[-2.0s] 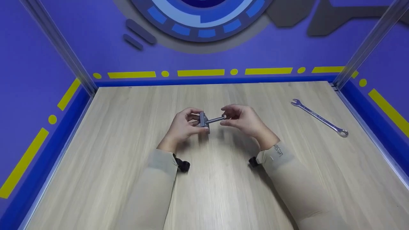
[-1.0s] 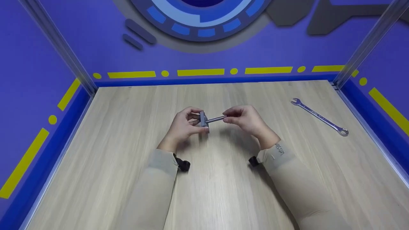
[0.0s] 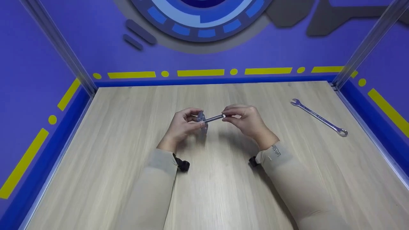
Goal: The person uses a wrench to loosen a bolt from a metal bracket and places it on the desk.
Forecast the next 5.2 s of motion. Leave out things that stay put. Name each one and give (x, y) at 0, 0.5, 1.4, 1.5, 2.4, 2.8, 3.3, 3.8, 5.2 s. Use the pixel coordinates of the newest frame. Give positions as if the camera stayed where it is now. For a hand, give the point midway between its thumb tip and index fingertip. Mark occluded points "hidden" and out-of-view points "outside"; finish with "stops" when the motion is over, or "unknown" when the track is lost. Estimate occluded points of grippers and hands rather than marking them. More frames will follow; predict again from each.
square metal bracket: (202, 119) (203, 119) (202, 118) (202, 118) (199, 118) (198, 120) (197, 122) (198, 121) (193, 129)
silver hex bolt: (215, 118) (216, 117) (217, 117) (217, 117) (220, 116) (221, 117) (223, 123) (225, 126) (227, 127)
left hand: (206, 120) (207, 121) (206, 120) (206, 120) (201, 119) (199, 121) (197, 124) (199, 124) (192, 132)
right hand: (224, 120) (226, 116) (226, 120) (226, 121) (231, 119) (232, 120) (233, 125) (235, 129) (237, 131)

